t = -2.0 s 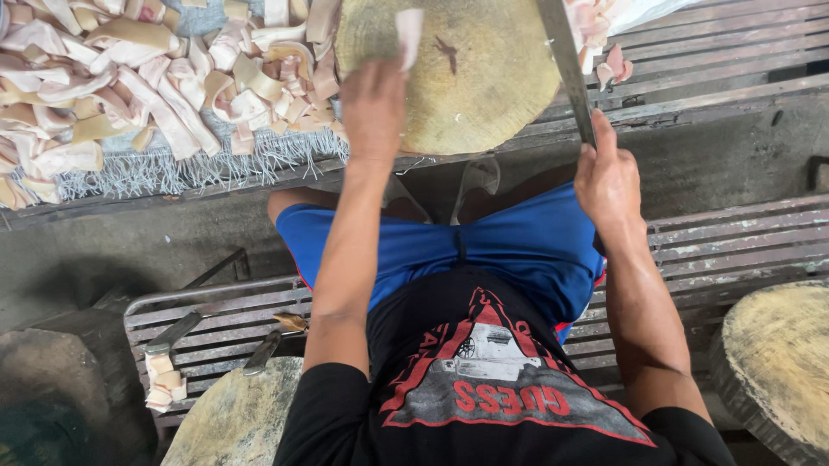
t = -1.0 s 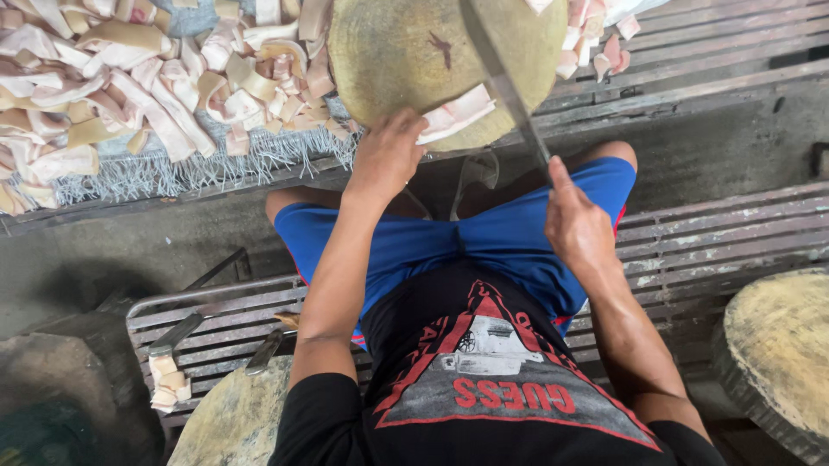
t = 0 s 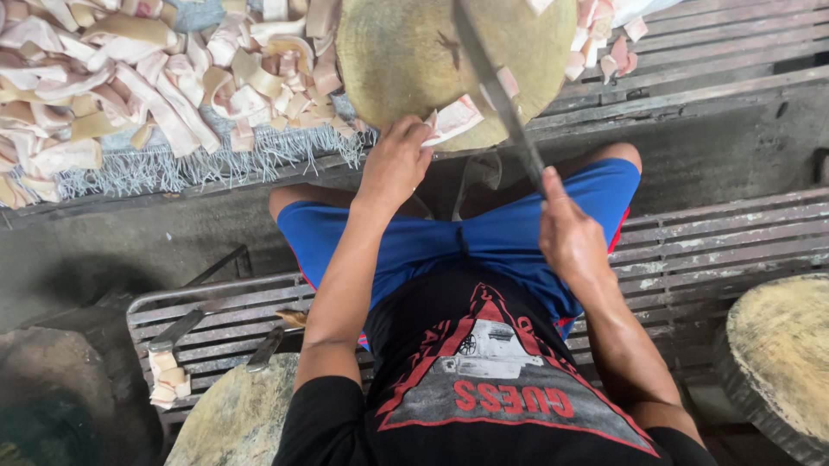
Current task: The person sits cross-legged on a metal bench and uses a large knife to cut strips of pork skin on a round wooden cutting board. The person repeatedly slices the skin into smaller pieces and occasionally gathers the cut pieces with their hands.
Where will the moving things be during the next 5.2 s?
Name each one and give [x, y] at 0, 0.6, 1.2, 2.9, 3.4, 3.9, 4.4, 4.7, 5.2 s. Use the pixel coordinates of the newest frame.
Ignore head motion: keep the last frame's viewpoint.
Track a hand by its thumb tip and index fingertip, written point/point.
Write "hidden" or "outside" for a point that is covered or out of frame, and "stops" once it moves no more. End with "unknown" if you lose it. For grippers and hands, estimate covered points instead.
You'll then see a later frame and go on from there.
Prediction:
large long-bladed knife: [500, 98] [528, 95] [570, 106] [579, 18] [459, 49] outside stops
pink-streaked pork skin strip: [452, 120] [470, 109] [468, 103] hidden hidden hidden hidden hidden hidden
bunch of pink and tan pork skin strips: hidden hidden hidden hidden hidden [258, 68] [223, 55] [215, 74] [204, 52]
left hand: [429, 151]/[430, 129] [438, 145]/[436, 132] [446, 140]/[436, 123] outside [343, 75]/[324, 38] [259, 78]/[221, 33] [208, 65]/[193, 59] [215, 101]/[155, 59] [249, 99]/[182, 56]
right hand: [547, 210]/[552, 170] [565, 212]/[578, 179] [571, 213]/[596, 181] [592, 108]/[608, 58] [495, 101]/[499, 66] [270, 52]/[259, 2] [227, 20]/[232, 10] [234, 61]/[230, 23] [225, 61]/[179, 6]

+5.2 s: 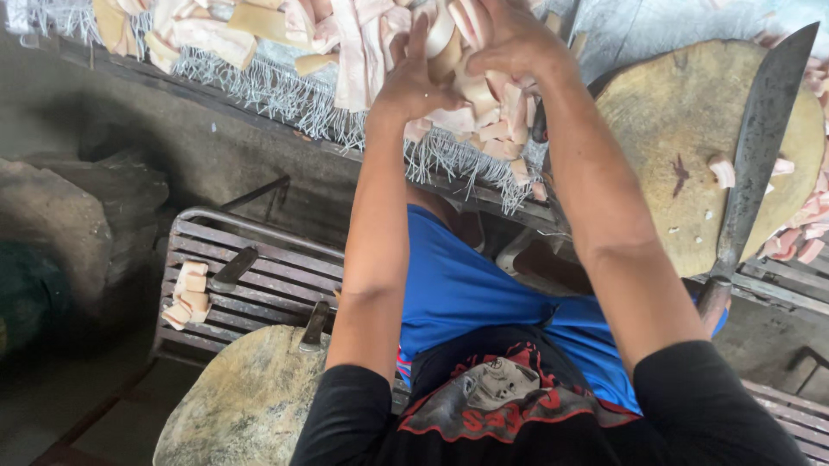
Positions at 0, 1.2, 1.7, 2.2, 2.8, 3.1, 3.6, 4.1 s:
large long-bladed knife: [749, 192] [749, 192] [749, 192] [749, 192] [749, 192] [749, 192] [817, 160] [805, 223]
bunch of pink and tan pork skin strips: [460, 45] [627, 119] [623, 111] [623, 111] [623, 111] hidden hidden hidden
bunch of pale pork skin strips: hidden hidden [400, 40] [386, 37] [427, 61] [563, 84] [583, 104] [565, 96]
left hand: [454, 103]/[420, 20] [570, 129]/[586, 80] [466, 83]/[433, 60] [381, 56]/[354, 34] [422, 72]/outside [528, 127]/[528, 33] [601, 158]/[617, 82] [695, 252]/[753, 212]
right hand: [471, 65]/outside [636, 125]/[664, 83] unknown

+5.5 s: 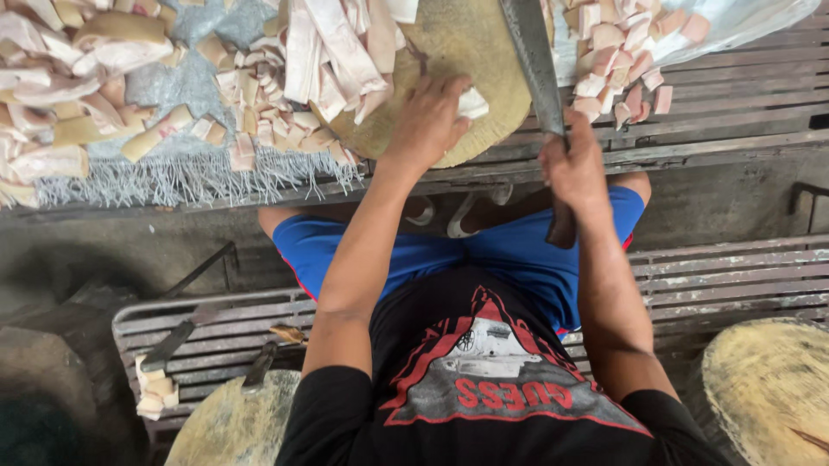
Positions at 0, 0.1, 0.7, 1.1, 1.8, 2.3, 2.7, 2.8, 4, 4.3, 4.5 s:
large long-bladed knife: [544, 88] [552, 92] [546, 110] [542, 111] [578, 114] [573, 127] [553, 130] [526, 129] [556, 135] [563, 133] [571, 129]
short white pork skin strip: [469, 104] [479, 120] [481, 119] [472, 123] [473, 116] [472, 119] [469, 119] [469, 122] hidden hidden hidden
pale pork skin strip: hidden hidden hidden hidden hidden hidden hidden hidden [404, 58] [472, 121] [466, 124]
left hand: [466, 129]/[464, 85] [474, 135]/[475, 92] [468, 139]/[471, 99] [443, 157]/[448, 123] [437, 144]/[452, 125] [439, 140]/[452, 124] [439, 139]/[451, 124] [436, 139]/[449, 125] [409, 80]/[397, 33] [455, 138]/[462, 105] [444, 139]/[457, 113]
right hand: [555, 145]/[556, 114] [554, 144]/[555, 114] [548, 175]/[558, 153] [554, 193]/[577, 156] [564, 212]/[582, 175] [561, 219]/[577, 183] [563, 223]/[583, 188] [543, 225]/[555, 189] [562, 207]/[580, 169] [567, 211]/[586, 170] [578, 215]/[599, 177]

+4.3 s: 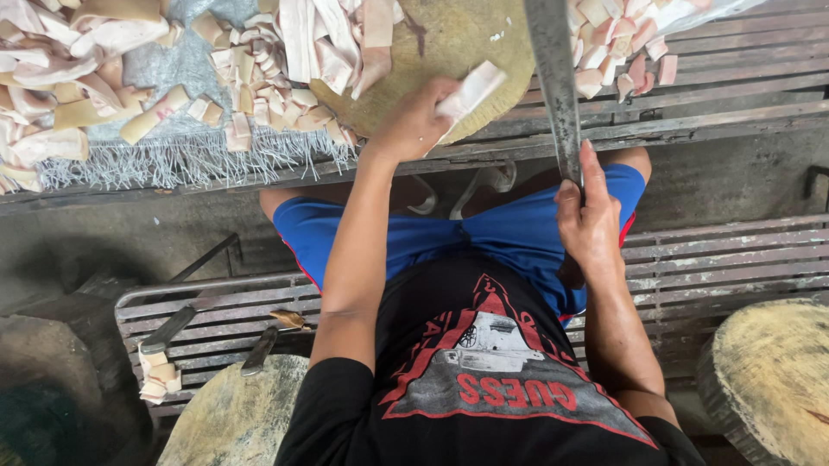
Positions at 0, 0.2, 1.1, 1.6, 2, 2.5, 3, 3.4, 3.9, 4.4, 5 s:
large long-bladed knife: [561, 97] [568, 90] [494, 96] [490, 95] [481, 101] [471, 115] [468, 117] [484, 109] [556, 95] [538, 91] [501, 95]
pale pork skin strip: [469, 93] [463, 98] [454, 95] [447, 101] [446, 95] [442, 103] [444, 107] hidden hidden hidden hidden
flat pale pork skin strip: hidden hidden hidden hidden hidden hidden hidden [379, 27] [475, 73] [474, 97] [475, 96]
left hand: [452, 113]/[458, 78] [441, 115]/[454, 87] [411, 92]/[414, 83] [427, 94]/[424, 80] [431, 93]/[431, 79] [431, 100]/[428, 91] [379, 52]/[369, 27] [390, 46]/[361, 16] [441, 99]/[447, 82] [441, 131]/[443, 103] [448, 125]/[445, 99]
right hand: [570, 186]/[590, 141] [581, 189]/[603, 146] [546, 195]/[553, 152] [542, 197]/[548, 156] [533, 200]/[534, 158] [530, 207]/[531, 166] [523, 217]/[527, 176] [540, 203]/[546, 162] [571, 185]/[589, 144] [560, 195]/[577, 155] [552, 193]/[560, 151]

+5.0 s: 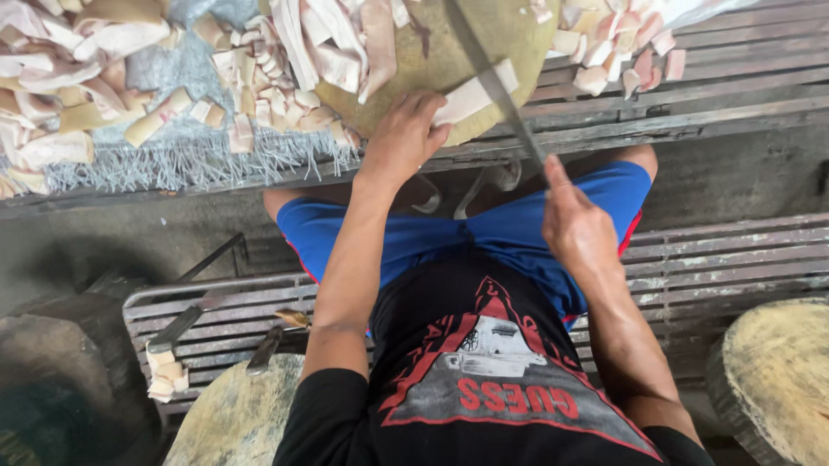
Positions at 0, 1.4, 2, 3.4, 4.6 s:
large long-bladed knife: [499, 93] [475, 117] [574, 72] [551, 94] [613, 98]
pale pork skin strip: hidden [327, 66] [328, 66] [488, 93] [487, 90]
left hand: [446, 124]/[442, 97] [437, 121]/[413, 85] [363, 101]/[351, 58] [471, 118]/[480, 72] [479, 112]/[471, 86]
right hand: [553, 192]/[559, 150] [533, 217]/[535, 177] [587, 168]/[600, 128] [572, 182]/[590, 141] [597, 197]/[625, 160]

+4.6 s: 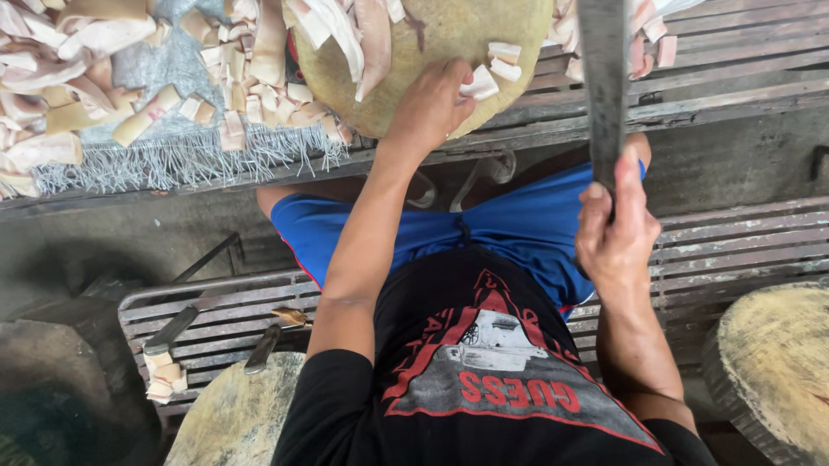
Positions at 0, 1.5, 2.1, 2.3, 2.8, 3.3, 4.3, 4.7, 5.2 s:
large long-bladed knife: [605, 91] [565, 98] [466, 115] [502, 107] [559, 65] [527, 85] [591, 90] [506, 86] [499, 93]
pale pork skin strip: [479, 84] [463, 99] [452, 106] [456, 100] hidden hidden hidden hidden hidden
long pink pork skin strip: [374, 45] [374, 45] [374, 45] [374, 45] [363, 34] [385, 34] [456, 111] [469, 94] [441, 120]
left hand: [471, 106]/[463, 80] [447, 133]/[441, 121] [441, 129]/[431, 115] [389, 83]/[383, 64] [381, 76]/[357, 54] [396, 50]/[360, 16] [440, 139]/[437, 93] [468, 112]/[454, 89] [444, 63]/[401, 11]
right hand: [590, 191]/[617, 153] [558, 203]/[576, 171] [529, 216]/[528, 177] [546, 225]/[551, 185] [573, 169]/[586, 131] [551, 180]/[566, 141] [588, 194]/[613, 157] [549, 188]/[557, 149] [549, 195]/[554, 156]

